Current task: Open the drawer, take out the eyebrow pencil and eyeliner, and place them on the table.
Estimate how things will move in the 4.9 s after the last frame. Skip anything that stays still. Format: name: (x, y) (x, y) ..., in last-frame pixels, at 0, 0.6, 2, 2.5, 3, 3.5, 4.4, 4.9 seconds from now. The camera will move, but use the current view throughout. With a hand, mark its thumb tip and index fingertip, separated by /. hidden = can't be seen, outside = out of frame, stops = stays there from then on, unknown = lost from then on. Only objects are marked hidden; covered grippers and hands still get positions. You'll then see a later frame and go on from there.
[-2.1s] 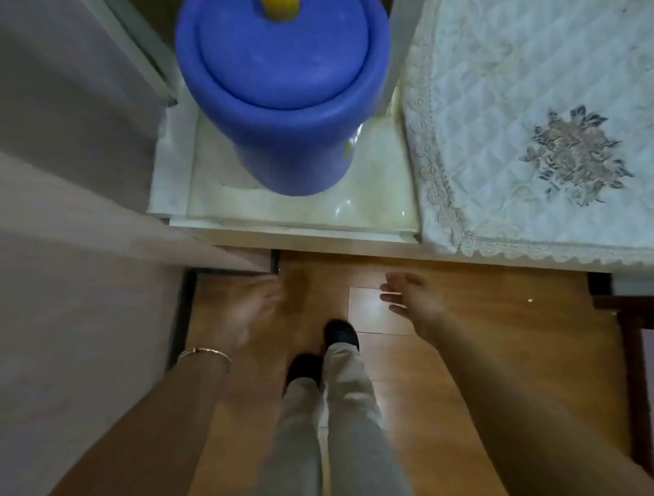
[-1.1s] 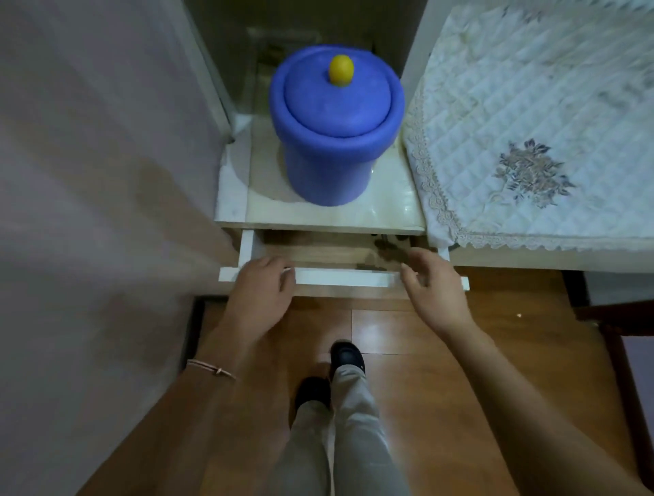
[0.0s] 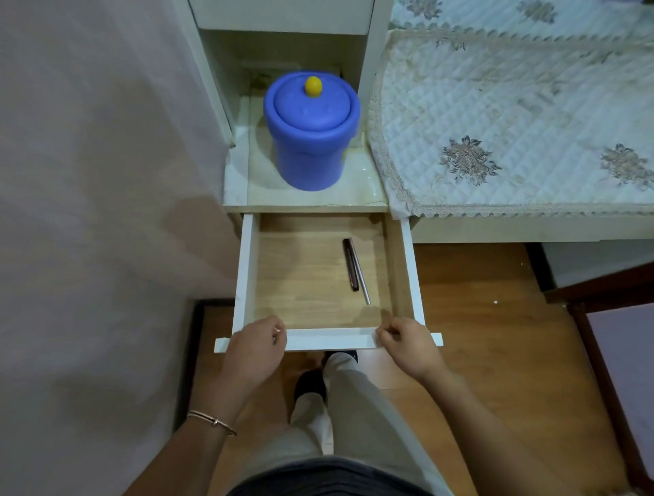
small white drawer with wooden bottom: (327, 284) (324, 293) (324, 293) (324, 293) (324, 293) (330, 282) (315, 240) (313, 236)
black eyeliner pen: (350, 265) (350, 265) (421, 138) stops
thin silver eyebrow pencil: (360, 272) (360, 272) (449, 137) (451, 138) (453, 149) stops
left hand: (281, 327)/(283, 325) (349, 260)/(340, 256) (423, 134)/(418, 133) (419, 135)/(410, 133) (293, 287)/(293, 289) (264, 348)/(265, 343) (267, 237)/(260, 207) (272, 257)/(274, 245)
right hand: (379, 329)/(381, 341) (365, 270)/(368, 266) (456, 145)/(453, 142) (456, 146)/(457, 137) (394, 294)/(392, 284) (381, 341)/(391, 337) (370, 228)/(376, 201) (397, 261)/(399, 234)

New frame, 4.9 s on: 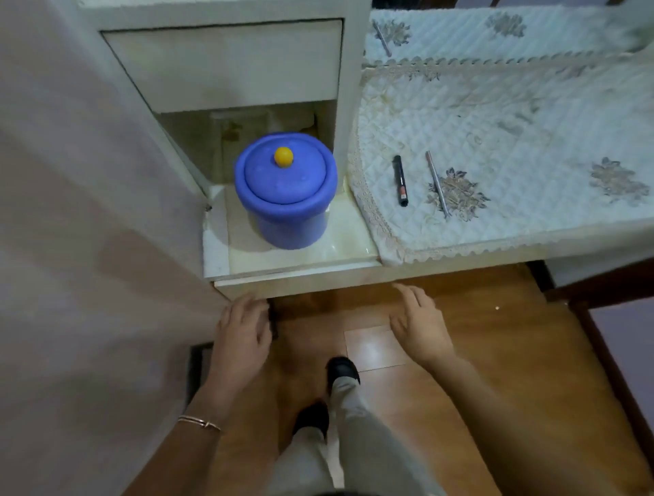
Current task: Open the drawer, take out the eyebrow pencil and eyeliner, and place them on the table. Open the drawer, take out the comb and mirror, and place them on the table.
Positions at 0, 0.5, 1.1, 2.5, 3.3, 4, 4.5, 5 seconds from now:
wide white drawer: (501, 259) (501, 259) (501, 259) (501, 259) (501, 259) (564, 255) (569, 278) (574, 316)
left hand: (262, 327)/(263, 312) (289, 473)/(291, 486) (476, 452)/(483, 460) (531, 364)/(527, 367) (460, 273)/(468, 267) (524, 268)/(499, 262) (527, 296)/(528, 315) (532, 352)/(548, 373)
right hand: (394, 314)/(393, 283) outside outside outside/(650, 325) (541, 262)/(541, 257) (608, 247)/(594, 240) (610, 286)/(619, 303) (623, 341)/outside

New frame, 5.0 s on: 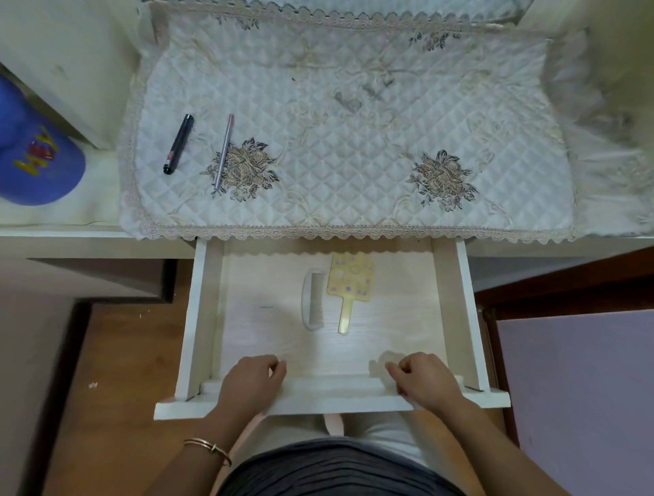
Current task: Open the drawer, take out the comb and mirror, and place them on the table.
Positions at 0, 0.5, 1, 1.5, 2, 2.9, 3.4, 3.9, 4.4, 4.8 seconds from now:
wide white drawer: (332, 325) (333, 328) (333, 328) (333, 328) (333, 328) (333, 328) (336, 325) (331, 271) (339, 254) (319, 251)
pale gray comb: (313, 299) (314, 303) (316, 303) (303, 284) (288, 159) stops
yellow hand mirror: (350, 283) (350, 283) (349, 285) (339, 281) (345, 139) (350, 149) stops
left hand: (284, 357)/(275, 382) (311, 320)/(300, 311) (320, 313)/(301, 297) (298, 296)/(294, 293) (277, 156)/(276, 149) (282, 388)/(284, 378) (284, 425)/(282, 406) (286, 292)/(278, 252) (282, 256)/(283, 221) (314, 279)/(321, 263)
right hand: (388, 360)/(404, 393) (350, 328)/(355, 328) (339, 317)/(350, 323) (353, 321)/(348, 318) (340, 166)/(340, 170) (412, 388)/(412, 371) (413, 417)/(418, 402) (403, 289)/(420, 248) (405, 251)/(416, 222) (429, 289)/(439, 259)

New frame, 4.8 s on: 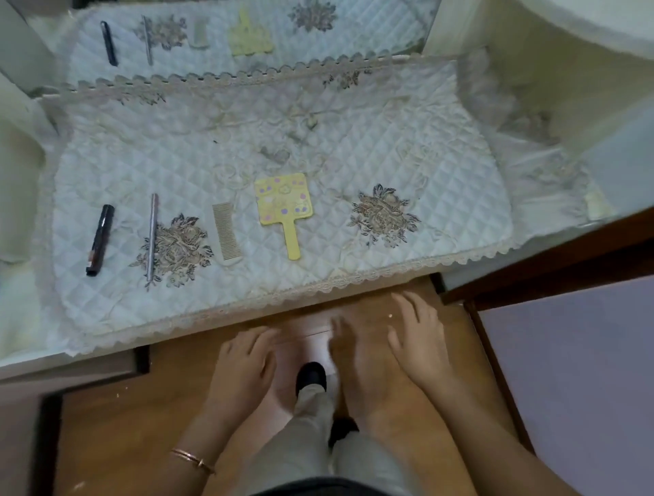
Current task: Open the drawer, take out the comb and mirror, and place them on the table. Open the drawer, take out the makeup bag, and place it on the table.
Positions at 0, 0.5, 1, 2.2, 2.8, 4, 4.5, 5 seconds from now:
small white drawer with wooden bottom: (516, 256) (516, 256) (516, 256) (516, 256) (516, 256) (567, 277) (551, 288) (565, 311)
left hand: (271, 353)/(277, 331) (337, 412)/(336, 424) (444, 443)/(450, 454) (490, 407)/(497, 406) (466, 314)/(464, 311) (532, 311)/(515, 302) (521, 324)/(514, 325) (544, 364)/(532, 368)
right hand: (392, 330)/(395, 296) outside (622, 469)/(608, 460) (615, 337)/(610, 337) (533, 294)/(522, 297) (593, 286)/(577, 275) (587, 305)/(576, 304) (604, 342)/(637, 355)

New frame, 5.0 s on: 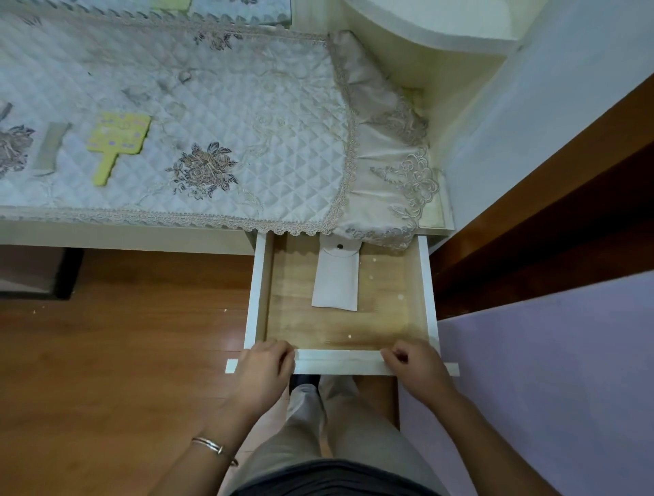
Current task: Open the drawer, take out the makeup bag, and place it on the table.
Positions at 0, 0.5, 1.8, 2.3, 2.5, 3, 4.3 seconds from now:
small white drawer with wooden bottom: (342, 305) (343, 303) (343, 303) (343, 303) (343, 303) (343, 303) (340, 237)
white makeup pouch with snap: (337, 274) (337, 274) (298, 212) (279, 134) (272, 135) stops
left hand: (291, 346)/(293, 352) (254, 326)/(256, 303) (257, 322)/(253, 309) (253, 327)/(251, 313) (255, 331)/(251, 311) (273, 346)/(259, 318) (281, 252)/(273, 214)
right hand: (382, 349)/(394, 367) (354, 320)/(352, 319) (324, 225)/(323, 221) (284, 174)/(303, 150) (281, 177)/(288, 158) (362, 330)/(360, 321) (372, 255)/(376, 215)

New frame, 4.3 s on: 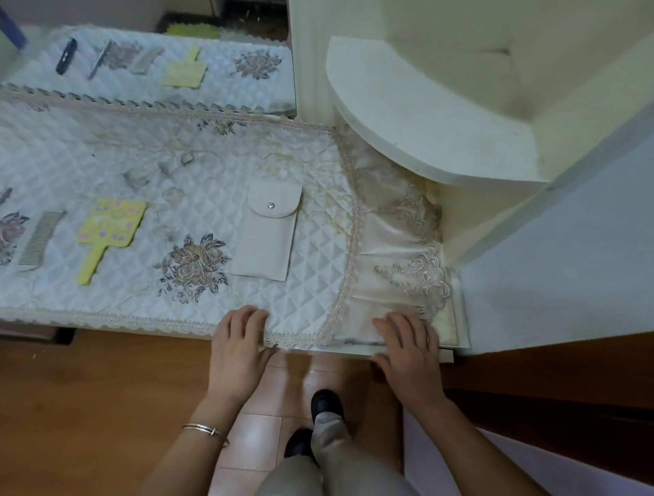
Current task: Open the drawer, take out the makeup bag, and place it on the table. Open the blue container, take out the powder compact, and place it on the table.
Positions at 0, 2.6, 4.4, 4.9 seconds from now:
left hand: (271, 360)/(264, 318) outside unknown
right hand: (374, 366)/(379, 323) outside unknown

